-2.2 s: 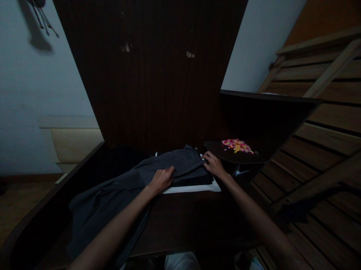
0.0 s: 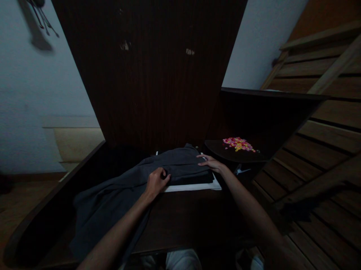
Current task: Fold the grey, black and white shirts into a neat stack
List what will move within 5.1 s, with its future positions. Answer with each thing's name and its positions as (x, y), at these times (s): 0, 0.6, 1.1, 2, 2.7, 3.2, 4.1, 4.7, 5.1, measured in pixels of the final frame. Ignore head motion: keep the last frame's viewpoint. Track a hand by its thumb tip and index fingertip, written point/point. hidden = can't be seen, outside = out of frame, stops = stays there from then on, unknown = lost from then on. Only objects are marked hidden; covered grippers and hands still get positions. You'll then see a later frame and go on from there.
left hand: (169, 175)/(167, 176) (163, 168)/(169, 166) (159, 161)/(165, 159) (176, 183)/(176, 179) (174, 176)/(176, 174) (172, 187)/(174, 185) (174, 189)/(177, 185) stops
right hand: (198, 166)/(197, 158) (199, 154)/(200, 157) (185, 153)/(184, 141) (199, 166)/(201, 159) (197, 178)/(188, 168) (198, 186)/(193, 179) (191, 151)/(193, 152) (193, 150)/(196, 152) (200, 160)/(204, 163)

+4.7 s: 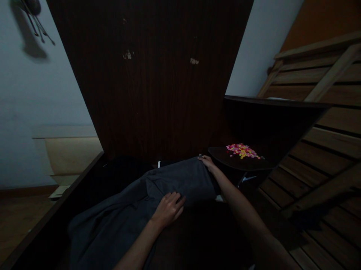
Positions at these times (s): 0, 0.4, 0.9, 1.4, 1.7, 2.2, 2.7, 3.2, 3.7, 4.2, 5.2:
left hand: (182, 207)/(186, 199) (182, 204)/(185, 198) (181, 204)/(184, 199) (181, 204)/(184, 199) (181, 204)/(185, 198) (181, 203)/(183, 197) (181, 201)/(183, 194) (175, 203)/(178, 194) (164, 202)/(168, 195) (153, 209)/(151, 206) (138, 205)/(138, 203)
right hand: (197, 158)/(200, 160) (205, 169)/(209, 172) (204, 172)/(206, 174) (208, 176)/(206, 166) (207, 177)/(204, 165) (207, 174)/(207, 170) unknown

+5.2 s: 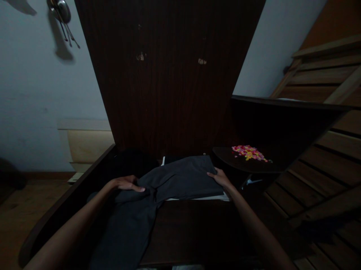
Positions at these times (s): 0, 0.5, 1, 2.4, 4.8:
grey shirt: (153, 189) (157, 180) (160, 177) (164, 180) (161, 179)
left hand: (143, 192)/(142, 192) (133, 175)/(139, 168) (135, 163)/(140, 156) (118, 179)/(123, 172) (118, 148)/(112, 141)
right hand: (207, 173)/(207, 170) (209, 173)/(208, 168) (211, 174)/(210, 170) (211, 174)/(210, 170) (216, 174)/(215, 167)

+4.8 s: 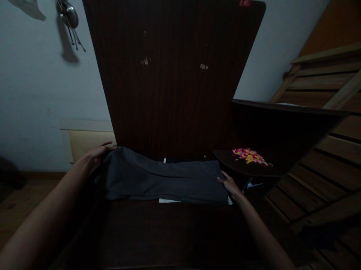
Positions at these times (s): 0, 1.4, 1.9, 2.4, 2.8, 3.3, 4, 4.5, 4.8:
right hand: (217, 177)/(216, 170) (217, 177)/(217, 171) (218, 182)/(226, 171) (217, 194)/(219, 183) (215, 194)/(214, 187) (196, 202)/(192, 198) (204, 203)/(197, 199) (213, 203)/(200, 194) (216, 207)/(201, 196)

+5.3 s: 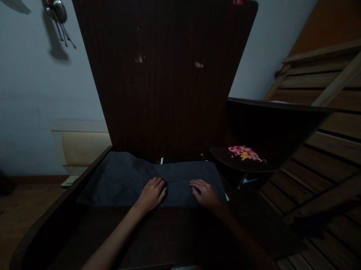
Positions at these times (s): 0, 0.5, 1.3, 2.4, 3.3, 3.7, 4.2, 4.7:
left hand: (165, 189)/(165, 186) (169, 194)/(175, 187) (171, 195)/(174, 183) (174, 200)/(174, 182) (184, 206)/(189, 192) (197, 209)/(202, 197) (194, 205)/(200, 203) (190, 191)/(189, 185)
right hand: (194, 189)/(188, 186) (169, 170)/(168, 167) (172, 163)/(171, 165) (189, 161)/(191, 163) (201, 198)/(194, 189) (219, 210)/(204, 192) (225, 201)/(211, 194) (213, 195)/(213, 199)

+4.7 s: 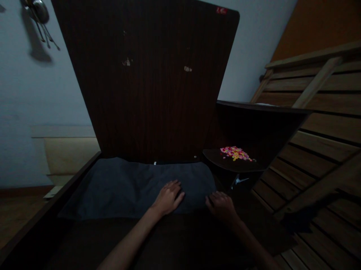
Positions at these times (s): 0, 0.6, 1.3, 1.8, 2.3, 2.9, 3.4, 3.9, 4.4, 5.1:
grey shirt: (145, 189) (148, 189) (149, 190) (148, 191) (149, 190) (149, 191) (148, 191) (148, 191) (166, 191) (181, 188)
left hand: (183, 195)/(183, 189) (156, 183)/(156, 173) (127, 162)/(125, 160) (113, 162)/(105, 163) (106, 145)/(109, 152) (107, 162)/(105, 165) (106, 168)/(106, 169) (101, 167)/(103, 152) (171, 160)/(157, 142) (176, 223)/(179, 190)
right hand: (207, 198)/(207, 201) (170, 178)/(171, 170) (169, 182)/(171, 170) unknown

